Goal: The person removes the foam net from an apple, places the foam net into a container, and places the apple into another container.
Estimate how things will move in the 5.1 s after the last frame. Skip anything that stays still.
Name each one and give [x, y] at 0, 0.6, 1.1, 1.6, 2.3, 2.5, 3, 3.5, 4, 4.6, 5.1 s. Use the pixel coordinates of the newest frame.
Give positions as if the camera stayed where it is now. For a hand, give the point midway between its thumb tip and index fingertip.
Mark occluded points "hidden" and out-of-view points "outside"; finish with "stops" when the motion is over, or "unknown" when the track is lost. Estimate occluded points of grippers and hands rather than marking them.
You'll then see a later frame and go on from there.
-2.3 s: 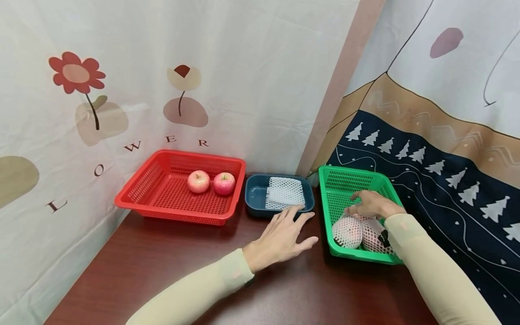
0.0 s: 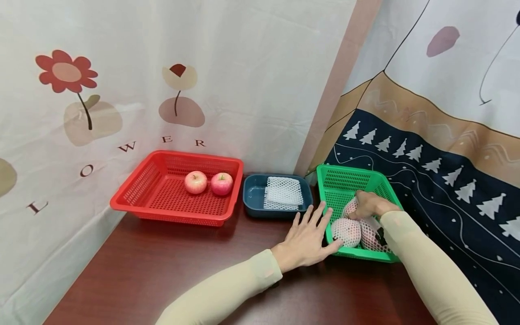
red apple: [352, 209] [352, 205] [351, 202] [351, 197] [350, 191] [349, 190] [346, 190] [341, 188] [333, 191] [318, 200] [304, 207]
white foam net: [351, 209] [351, 204] [350, 201] [350, 197] [349, 191] [348, 190] [345, 190] [340, 188] [332, 191] [317, 200] [304, 207]
right hand: [345, 205] [349, 203] [346, 201] [346, 194] [344, 190] [342, 189] [340, 189] [335, 187] [326, 188] [311, 197] [296, 205]

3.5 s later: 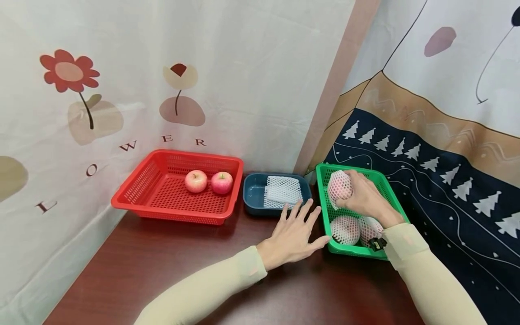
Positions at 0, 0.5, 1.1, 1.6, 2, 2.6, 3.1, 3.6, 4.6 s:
red apple: [340, 187] [331, 189] [317, 198] [303, 205] [293, 215] [281, 233] stops
white foam net: [339, 187] [330, 189] [316, 198] [302, 205] [292, 215] [279, 233] [279, 235] [279, 233] [279, 230]
left hand: [318, 222] [306, 223] [290, 224] [273, 222] [266, 223] [260, 226] [258, 227] [258, 224] [258, 221]
right hand: [334, 186] [324, 187] [310, 195] [295, 204] [284, 213] [272, 232] stops

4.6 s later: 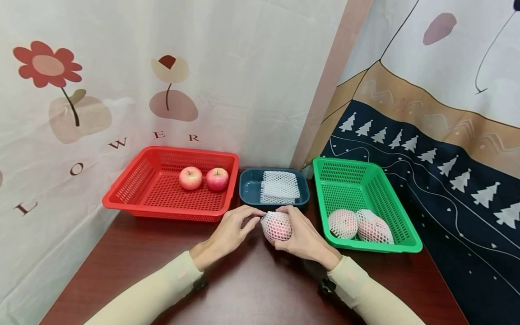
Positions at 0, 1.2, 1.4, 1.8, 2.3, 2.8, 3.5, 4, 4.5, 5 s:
red apple: [278, 227] [275, 234] [271, 236] [267, 238] [266, 236] [262, 234] [259, 223] [256, 217] [251, 217] [250, 220]
white foam net: [276, 227] [280, 234] [281, 236] [279, 237] [279, 234] [278, 233] [279, 229] [279, 238] [289, 232] [292, 213]
left hand: [255, 218] [265, 237] [267, 240] [265, 242] [263, 239] [260, 237] [259, 223] [255, 216] [251, 216] [251, 220]
right hand: [268, 227] [266, 233] [265, 231] [264, 230] [268, 227] [266, 233] [276, 233] [275, 232] [282, 224] [291, 205]

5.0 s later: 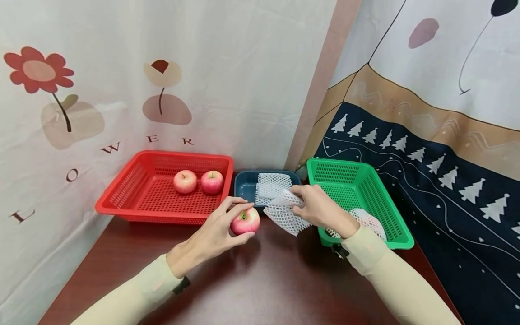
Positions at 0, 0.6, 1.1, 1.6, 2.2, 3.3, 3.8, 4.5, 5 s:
red apple: [245, 221] [245, 221] [245, 221] [244, 221] [245, 220] [237, 207] [230, 201] [214, 190] [199, 183]
white foam net: [287, 213] [276, 183] [270, 183] [266, 188] [266, 188] [273, 188] stops
left hand: [246, 221] [248, 226] [248, 226] [247, 225] [248, 223] [240, 209] [233, 202] [216, 190] [199, 181]
right hand: [285, 206] [277, 175] [266, 171] [266, 193] [262, 200] [261, 195] [264, 191] [276, 190] [289, 193]

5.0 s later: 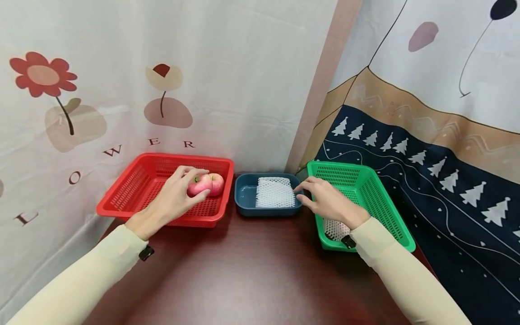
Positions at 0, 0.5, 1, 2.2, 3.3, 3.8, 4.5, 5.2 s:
red apple: [200, 186] [187, 178] [170, 167] [162, 178] [163, 184] stops
left hand: [200, 184] [186, 174] [169, 167] [158, 177] [160, 174] [171, 167] [204, 174] [238, 192]
right hand: [289, 196] [299, 194] [302, 192] [323, 199] [327, 213] [326, 223] [328, 228] [328, 228]

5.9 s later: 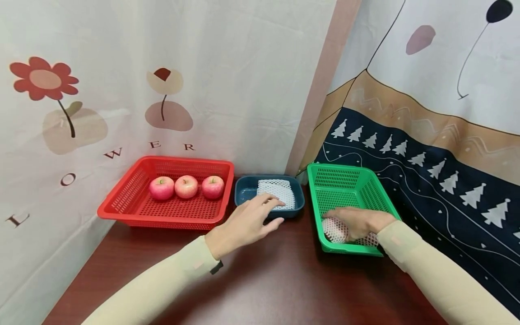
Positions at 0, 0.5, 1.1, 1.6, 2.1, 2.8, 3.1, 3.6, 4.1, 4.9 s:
apple wrapped in white foam net: [336, 229] [335, 230] [335, 230] [335, 230] [335, 225] [336, 211] [335, 203] [335, 193] [333, 187] [319, 191]
left hand: [277, 214] [302, 224] [319, 227] [320, 227] [319, 227] [320, 227] [320, 227] [320, 227] [318, 228] [292, 220]
right hand: [327, 231] [327, 231] [327, 233] [327, 233] [328, 228] [329, 210] [329, 203] [329, 194] [328, 186] [315, 190]

